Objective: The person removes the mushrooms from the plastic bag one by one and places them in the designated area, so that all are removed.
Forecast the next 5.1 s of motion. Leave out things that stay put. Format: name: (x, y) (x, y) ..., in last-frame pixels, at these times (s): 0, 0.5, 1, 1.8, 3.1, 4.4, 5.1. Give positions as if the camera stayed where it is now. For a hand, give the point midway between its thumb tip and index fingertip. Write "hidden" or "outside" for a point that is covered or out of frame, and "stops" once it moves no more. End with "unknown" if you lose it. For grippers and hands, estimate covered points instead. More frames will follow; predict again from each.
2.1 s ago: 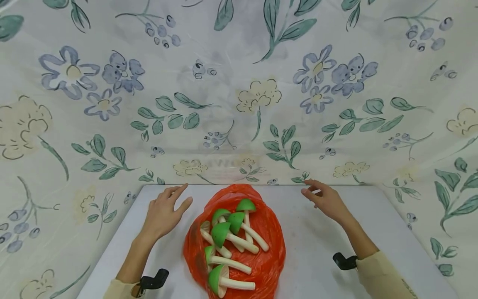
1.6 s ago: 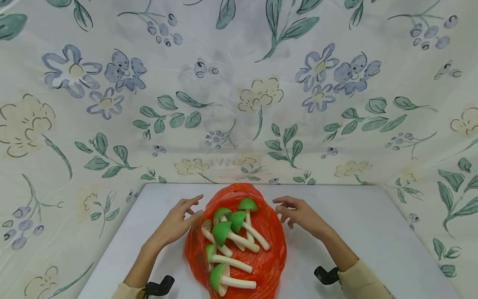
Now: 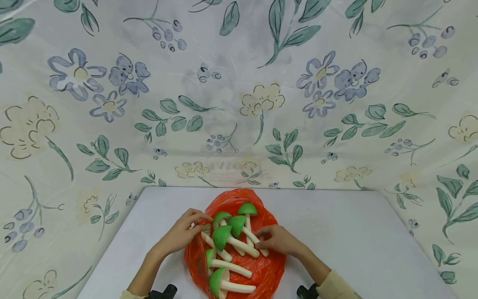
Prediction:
green-capped toy mushroom: (249, 234) (248, 233) (250, 232) (250, 230) (266, 217) (289, 219) (291, 220)
right hand: (242, 240) (242, 240) (243, 239) (243, 237) (256, 224) (277, 222) (279, 223)

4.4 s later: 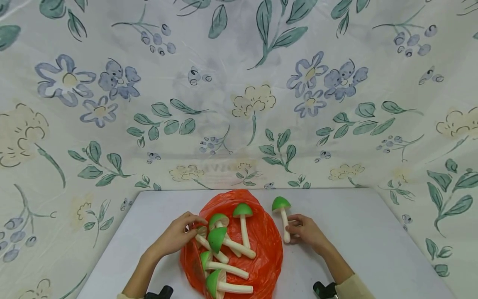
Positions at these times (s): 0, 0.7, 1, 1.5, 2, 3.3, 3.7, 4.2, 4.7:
right hand: (273, 222) (275, 223) (275, 223) (277, 223) (277, 223) (247, 215) (232, 223) (227, 236) (226, 244)

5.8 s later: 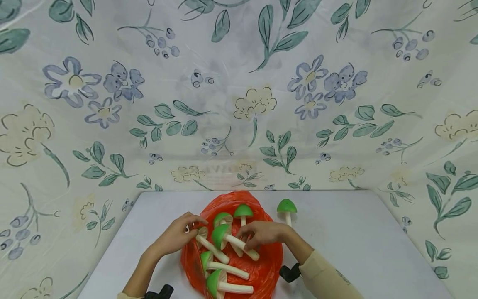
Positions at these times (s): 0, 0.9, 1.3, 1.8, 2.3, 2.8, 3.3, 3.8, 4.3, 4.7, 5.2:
green-capped toy mushroom: (235, 241) (247, 230) (255, 226) (268, 218) (274, 213) (280, 208) (286, 206) (292, 207) (298, 206) (304, 206) (309, 212)
right hand: (229, 244) (239, 234) (246, 230) (257, 222) (263, 217) (267, 213) (273, 210) (279, 210) (286, 207) (292, 208) (297, 213)

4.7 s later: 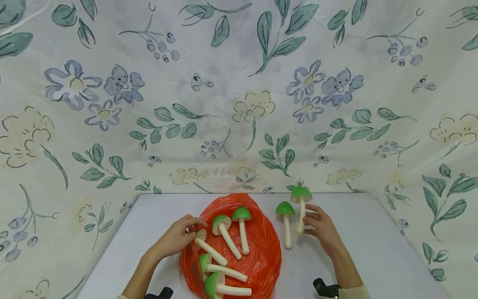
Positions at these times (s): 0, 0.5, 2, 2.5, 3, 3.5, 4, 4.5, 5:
green-capped toy mushroom: (302, 208) (307, 214) (304, 221) stops
right hand: (291, 210) (295, 215) (296, 223) (294, 214) (278, 207) (254, 206) (237, 217) (234, 221) (232, 226)

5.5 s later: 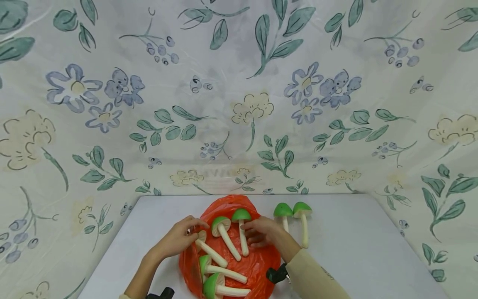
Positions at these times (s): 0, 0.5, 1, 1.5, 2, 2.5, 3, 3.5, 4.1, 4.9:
green-capped toy mushroom: (242, 230) (242, 231) (244, 230) (244, 229) (245, 227) (244, 229) (249, 230) (259, 228) (276, 222) (303, 213)
right hand: (231, 227) (230, 232) (231, 232) (231, 229) (233, 227) (232, 229) (237, 230) (246, 228) (263, 221) (288, 212)

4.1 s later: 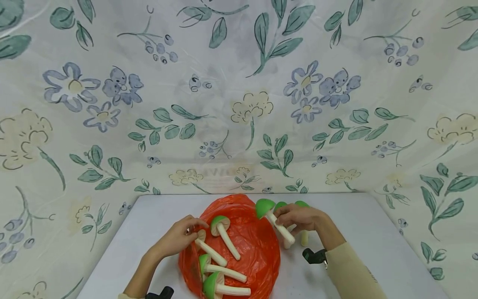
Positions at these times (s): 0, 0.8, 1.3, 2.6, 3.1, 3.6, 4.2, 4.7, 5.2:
green-capped toy mushroom: (276, 222) (302, 213) (316, 210) (327, 216) (324, 220) stops
right hand: (262, 220) (287, 211) (302, 209) (312, 213) (311, 218) (311, 221) stops

